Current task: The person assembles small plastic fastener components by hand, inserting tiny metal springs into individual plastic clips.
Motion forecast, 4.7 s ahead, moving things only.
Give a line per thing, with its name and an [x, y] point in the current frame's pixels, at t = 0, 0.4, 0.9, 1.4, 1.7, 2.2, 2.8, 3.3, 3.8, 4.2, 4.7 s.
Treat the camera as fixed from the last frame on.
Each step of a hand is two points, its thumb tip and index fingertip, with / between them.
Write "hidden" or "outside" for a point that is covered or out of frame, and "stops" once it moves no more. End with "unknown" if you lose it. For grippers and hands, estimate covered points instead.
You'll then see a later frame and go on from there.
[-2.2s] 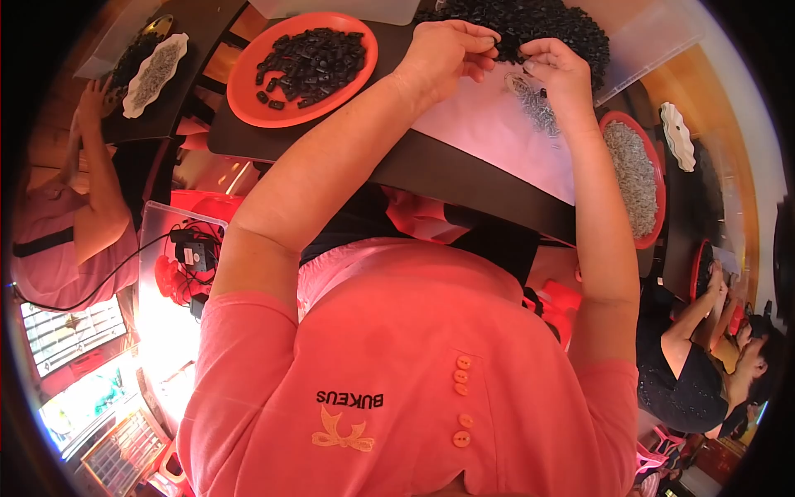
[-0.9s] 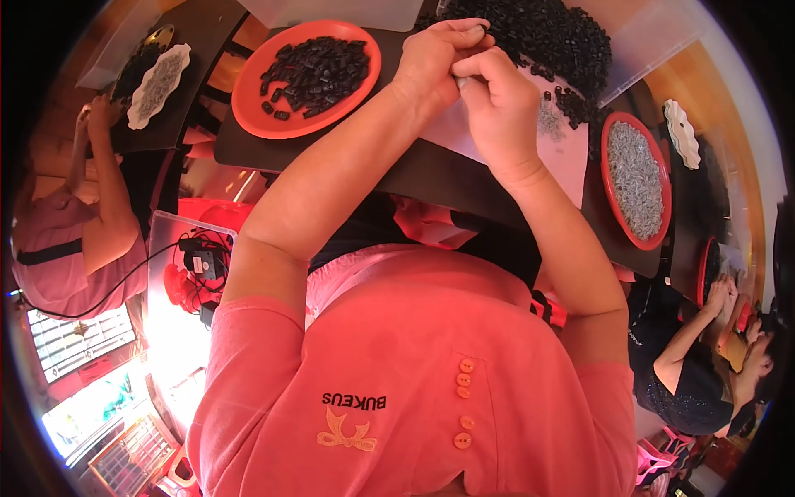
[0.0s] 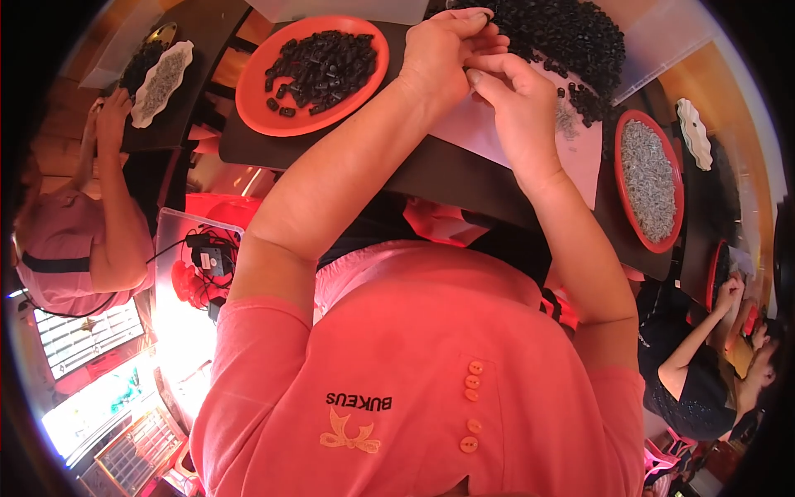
left hand: [476, 19]/[482, 17] [484, 31]/[492, 30] [507, 46]/[512, 47] [515, 48]/[516, 46] [516, 51]/[516, 50] [514, 60]/[514, 60] [512, 66]/[511, 65] [509, 65]/[506, 65] [522, 71]/[518, 69] [519, 72]/[518, 71] [516, 77]/[515, 77]
right hand: [473, 83]/[469, 71] [479, 74]/[477, 69] [541, 47]/[535, 30] [534, 50]/[528, 36] [536, 54]/[534, 44] [535, 56]/[535, 48] [529, 62]/[526, 51] [525, 58]/[528, 56] [536, 59]/[543, 53] [536, 63]/[539, 57] [529, 67]/[532, 63]

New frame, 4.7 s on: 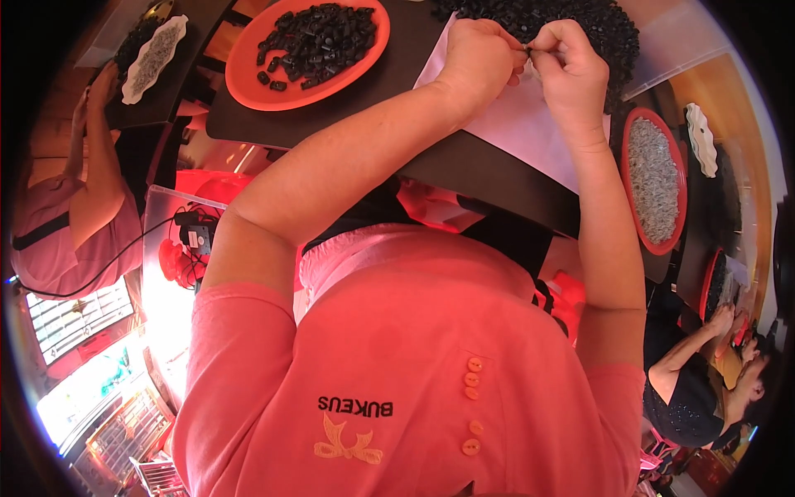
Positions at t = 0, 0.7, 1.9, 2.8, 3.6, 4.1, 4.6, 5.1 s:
left hand: [522, 59]/[520, 59] [517, 54]/[514, 53] [523, 44]/[527, 44] [505, 61]/[511, 58] [523, 40]/[528, 43] [528, 47]/[529, 49] [524, 41]/[526, 41] [525, 39]/[527, 39]
right hand: [536, 50]/[539, 46] [538, 43]/[539, 41] [532, 57]/[527, 46] [515, 53]/[510, 48] [543, 50]/[542, 35] [547, 47]/[541, 34] [542, 43]/[538, 29] [549, 44]/[541, 32]

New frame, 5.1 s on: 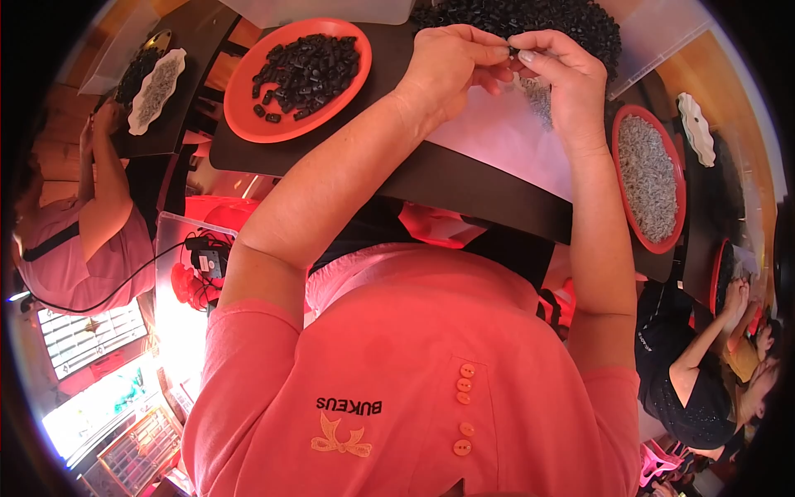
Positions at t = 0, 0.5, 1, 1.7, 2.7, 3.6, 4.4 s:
left hand: [501, 50]/[504, 49] [505, 54]/[506, 52] [506, 63]/[505, 61] [506, 67]/[504, 64] [494, 63]/[496, 63] [519, 68]/[521, 52] [512, 65]/[508, 57]
right hand: [526, 52]/[517, 41] [528, 55]/[523, 41] [524, 60]/[517, 48] [526, 60]/[519, 46] [514, 58]/[509, 55] [532, 57]/[534, 47] [528, 63]/[520, 56]

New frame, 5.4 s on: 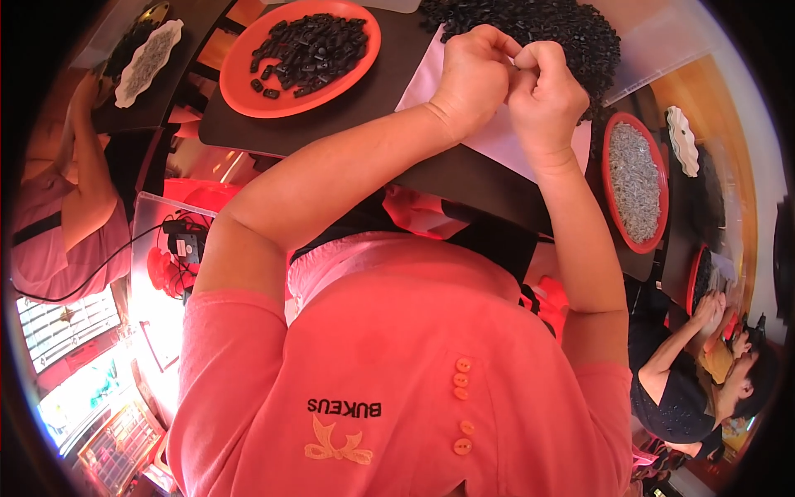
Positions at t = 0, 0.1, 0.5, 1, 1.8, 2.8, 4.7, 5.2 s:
small black plastic clip: [519, 63] [520, 63] [522, 64] [526, 64] [533, 66] [541, 73] [537, 75] [535, 77]
left hand: [513, 69]/[516, 58] [512, 69]/[516, 56] [522, 63]/[520, 55] [511, 62]/[518, 56] [527, 62]/[527, 70] [534, 71]/[528, 76] [533, 86]/[524, 81] [529, 83]/[527, 78]
right hand: [529, 69]/[524, 61] [530, 69]/[527, 64] [527, 72]/[525, 59] [518, 76]/[514, 65] [546, 75]/[544, 59] [556, 76]/[556, 60] [551, 72]/[549, 59] [549, 77]/[545, 62]

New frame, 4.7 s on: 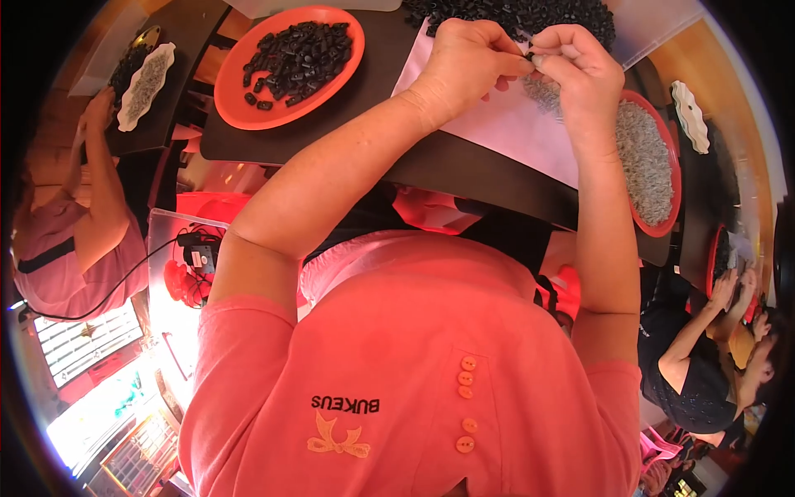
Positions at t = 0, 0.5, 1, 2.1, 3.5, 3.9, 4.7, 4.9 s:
left hand: [526, 70]/[516, 65] [521, 66]/[519, 62] [524, 68]/[518, 65] [528, 79]/[523, 80] [523, 77]/[518, 77] [518, 67]/[512, 68] [521, 67]/[512, 64] [528, 70]/[519, 69]
right hand: [543, 53]/[539, 39] [542, 58]/[535, 43] [537, 61]/[535, 50] [544, 68]/[545, 56] [541, 65]/[532, 49] [536, 59]/[526, 49] [540, 58]/[534, 52] [542, 56]/[541, 47]

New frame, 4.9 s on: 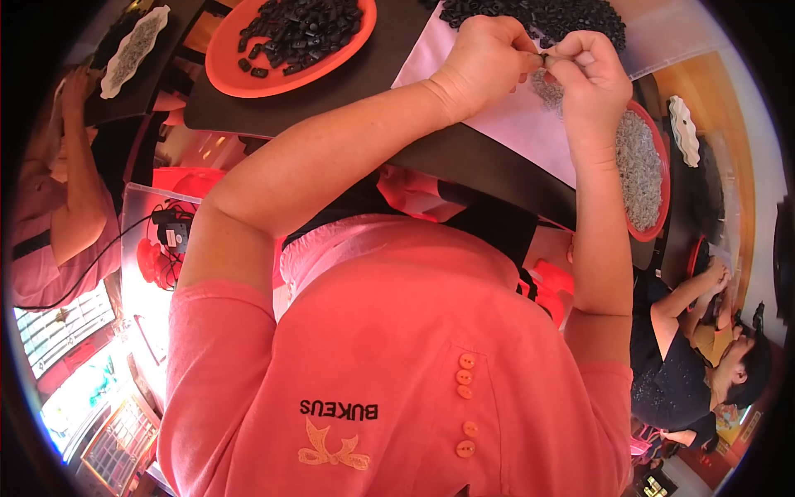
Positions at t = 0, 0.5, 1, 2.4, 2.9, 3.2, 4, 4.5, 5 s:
small black plastic clip: [544, 60] [544, 61] [536, 56] hidden [501, 37] hidden hidden hidden hidden
left hand: [538, 66]/[529, 63] [537, 65]/[530, 65] [531, 58]/[525, 61] [516, 53]/[520, 54] [492, 9]/[491, 6] outside [568, 102]/[573, 94] [533, 56]/[537, 49] [509, 39]/[513, 38]
right hand: [556, 54]/[558, 46] [556, 55]/[556, 46] [550, 57]/[546, 45] [526, 62]/[520, 49] [526, 43]/[547, 16] [610, 99]/[614, 88] [619, 110]/[623, 104] [615, 110]/[617, 105] [614, 110]/[614, 106]

